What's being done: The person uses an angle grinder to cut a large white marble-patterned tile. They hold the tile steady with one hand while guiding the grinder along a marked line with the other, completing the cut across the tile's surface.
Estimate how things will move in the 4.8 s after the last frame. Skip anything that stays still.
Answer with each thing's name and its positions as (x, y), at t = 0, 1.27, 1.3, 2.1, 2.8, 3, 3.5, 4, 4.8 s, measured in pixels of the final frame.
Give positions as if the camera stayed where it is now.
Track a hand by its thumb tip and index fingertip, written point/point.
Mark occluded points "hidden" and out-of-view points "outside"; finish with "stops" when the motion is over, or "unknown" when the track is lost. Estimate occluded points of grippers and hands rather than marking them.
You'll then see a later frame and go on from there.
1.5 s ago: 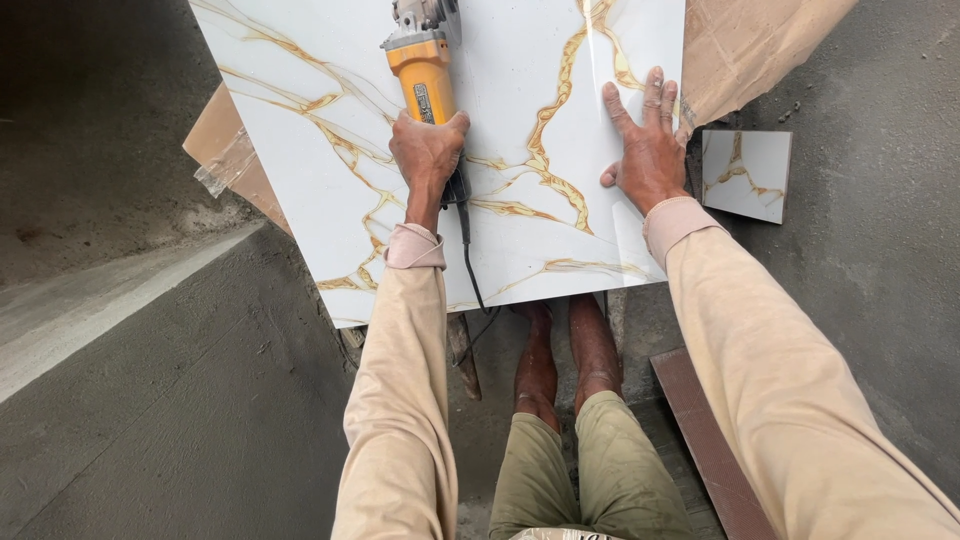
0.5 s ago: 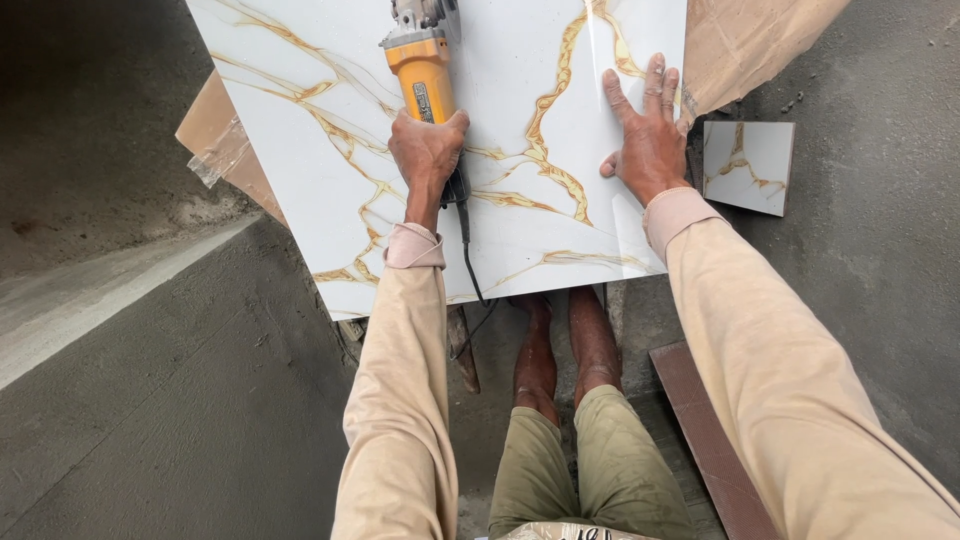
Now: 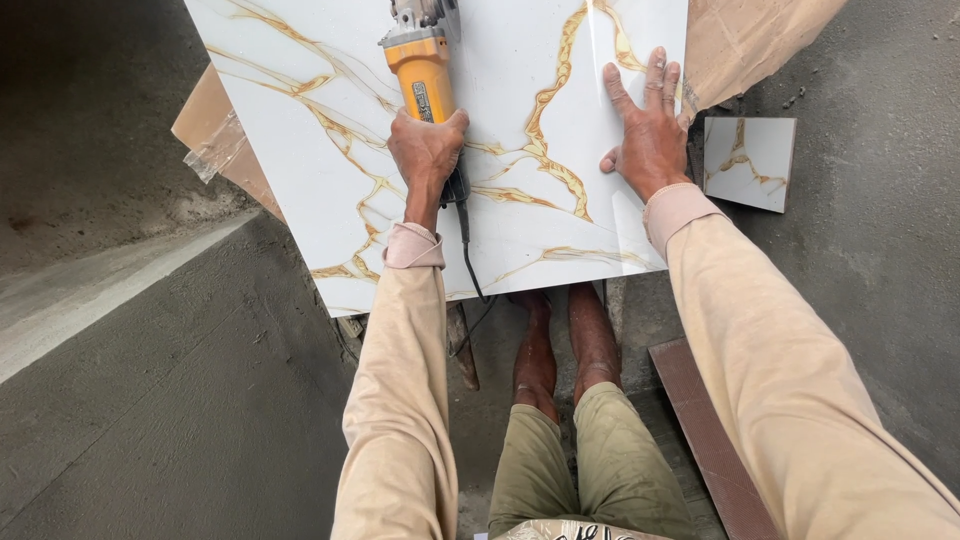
yellow angle grinder: (426, 90) (430, 108) (430, 110) (434, 119) (436, 126) (437, 127) (436, 131) (437, 135) (438, 140)
left hand: (458, 115)/(432, 125) (460, 127)/(434, 137) (461, 128)/(434, 137) (466, 135)/(437, 143) (467, 143)/(438, 150) (466, 146)/(439, 153) (465, 150)/(440, 156) (468, 154)/(441, 160) (468, 160)/(442, 166)
right hand: (611, 165)/(608, 66) (611, 203)/(612, 128) (612, 203)/(613, 128) (621, 199)/(615, 122) stops

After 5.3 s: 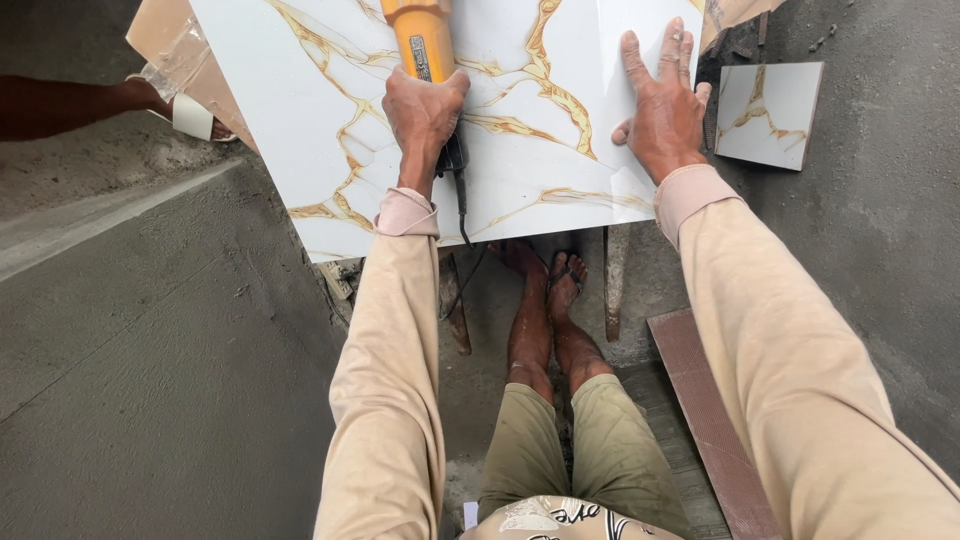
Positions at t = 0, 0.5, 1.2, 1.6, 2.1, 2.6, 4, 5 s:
yellow angle grinder: (426, 52) (427, 59) (428, 70) (429, 76) (431, 85) (433, 94) (436, 111) (439, 125)
left hand: (458, 75)/(429, 85) (461, 83)/(431, 92) (462, 90)/(431, 101) (462, 96)/(433, 105) (462, 104)/(433, 111) (464, 114)/(435, 120) (469, 129)/(438, 134) (471, 143)/(442, 147)
right hand: (631, 132)/(627, 32) (630, 133)/(628, 32) (627, 133)/(626, 34) (622, 134)/(626, 34) (614, 135)/(627, 51) (615, 135)/(628, 62) (614, 143)/(625, 85) (614, 150)/(624, 97)

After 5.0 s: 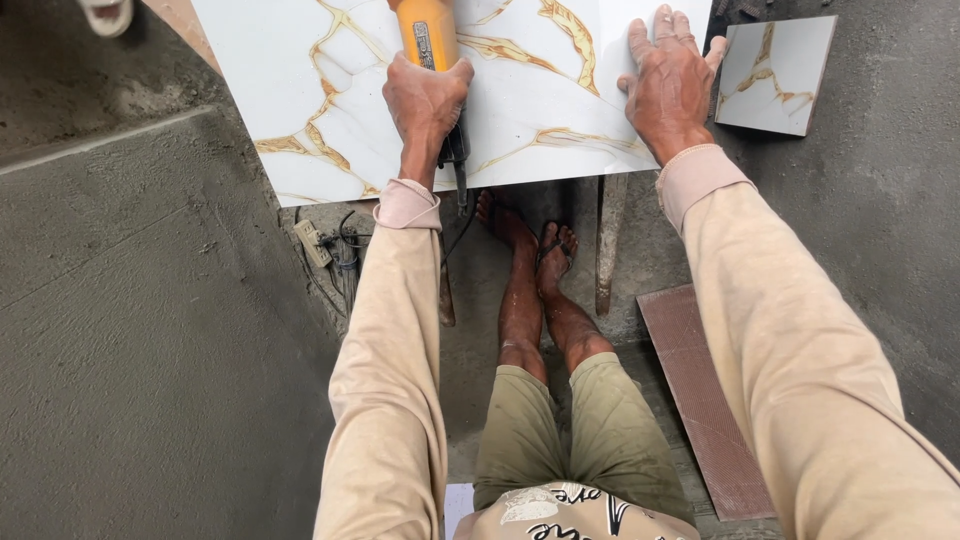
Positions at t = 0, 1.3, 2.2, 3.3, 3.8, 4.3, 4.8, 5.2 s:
yellow angle grinder: (429, 42) (434, 61) (436, 72) (437, 90) (437, 89) (437, 92) (439, 98) (439, 104)
left hand: (465, 64)/(431, 72) (468, 83)/(436, 91) (471, 94)/(437, 102) (473, 108)/(441, 113) (470, 112)/(440, 118) (471, 116)/(439, 122) (473, 137)/(424, 123) (469, 143)/(426, 129)
right hand: (622, 86)/(637, 22) (627, 94)/(635, 36) (628, 103)/(634, 46) (622, 109)/(631, 57) (625, 111)/(633, 55) (625, 108)/(631, 54) (625, 110)/(629, 64) (625, 110)/(629, 62)

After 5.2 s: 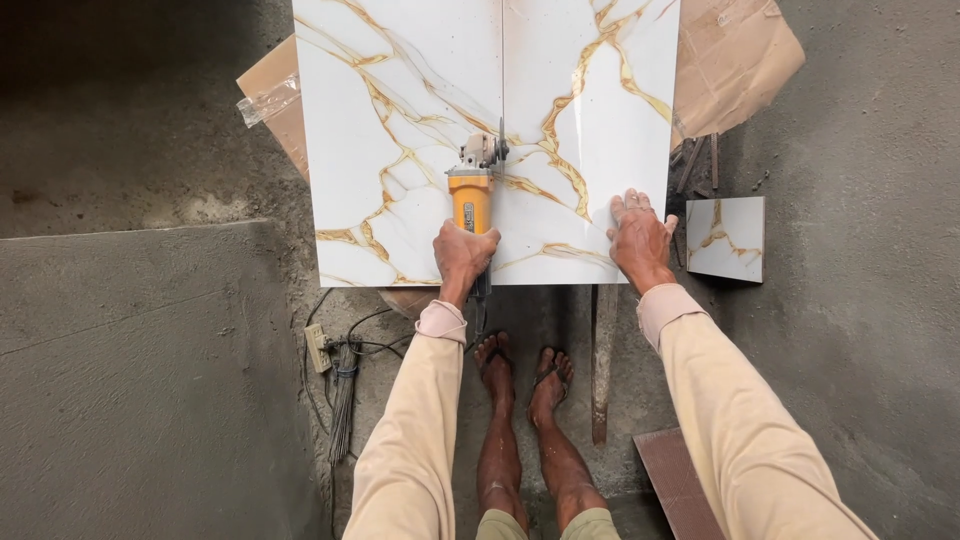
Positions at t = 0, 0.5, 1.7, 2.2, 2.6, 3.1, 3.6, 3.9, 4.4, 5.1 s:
yellow angle grinder: (473, 208) (472, 209) (471, 214) (471, 219) (471, 224) (470, 228) (471, 232) (472, 234) (472, 238) (473, 243)
left hand: (493, 236)/(458, 227) (492, 239)/(460, 229) (494, 237)/(468, 239) (495, 241)/(468, 243) (493, 245)/(469, 248) (492, 248)/(469, 251) (493, 250)/(470, 255) (493, 252)/(470, 257) (496, 256)/(471, 261) (497, 261)/(472, 264)

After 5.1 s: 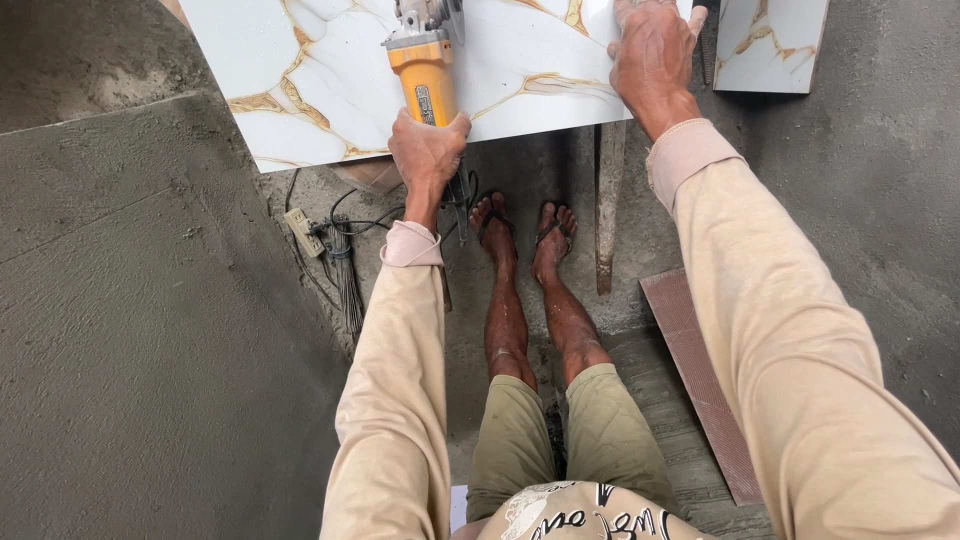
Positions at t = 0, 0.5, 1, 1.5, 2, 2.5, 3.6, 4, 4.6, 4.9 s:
yellow angle grinder: (429, 93) (429, 95) (429, 100) (431, 107) (428, 109) (429, 115) (431, 126) (432, 132) (435, 142) (437, 144)
left hand: (463, 116)/(433, 124) (464, 117)/(434, 128) (466, 120)/(434, 130) (465, 125)/(436, 132) (461, 130)/(435, 141) (461, 134)/(434, 145) (461, 147)/(437, 155) (462, 153)/(439, 162) (466, 159)/(443, 168) (469, 163)/(445, 171)
right hand: (616, 53)/(618, 15) (618, 50)/(621, 38) (614, 48)/(633, 49) (500, 188)/(511, 151) (438, 206)/(454, 142) (435, 207)/(445, 148) (438, 216)/(447, 162) (439, 222)/(447, 170) (444, 230)/(454, 171) (445, 232)/(457, 174)

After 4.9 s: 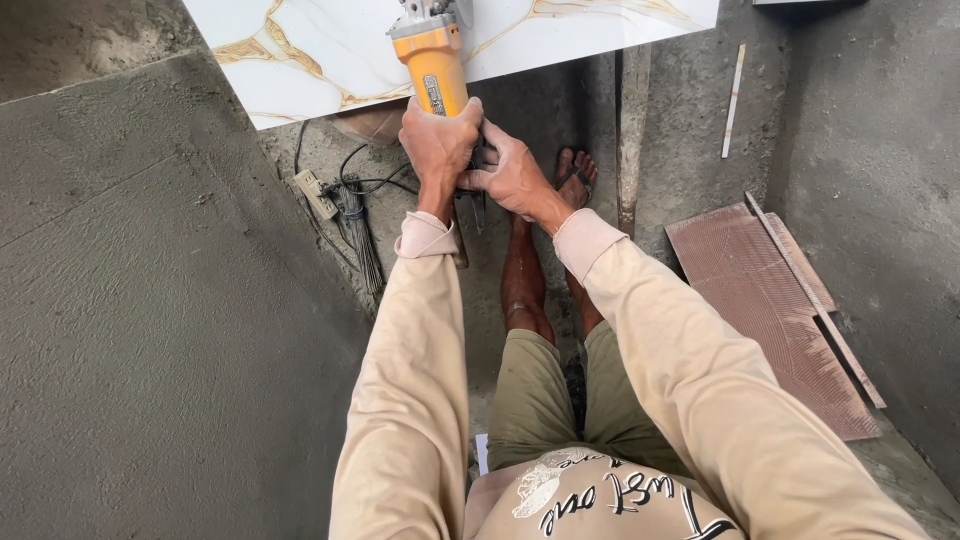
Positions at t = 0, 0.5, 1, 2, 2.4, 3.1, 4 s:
yellow angle grinder: (438, 81) (442, 91) (444, 104) (445, 118) (447, 121) (448, 125) (452, 139)
left hand: (474, 100)/(449, 113) (476, 110)/(450, 123) (478, 121)/(452, 133) (482, 139)/(452, 145) (484, 142)/(454, 149) (483, 148)/(454, 155) (488, 161)/(458, 166)
right hand: (452, 180)/(462, 115) (457, 188)/(468, 121) (459, 198)/(469, 132) (451, 210)/(467, 142) (452, 213)/(468, 144) (455, 218)/(471, 152) (457, 229)/(477, 165)

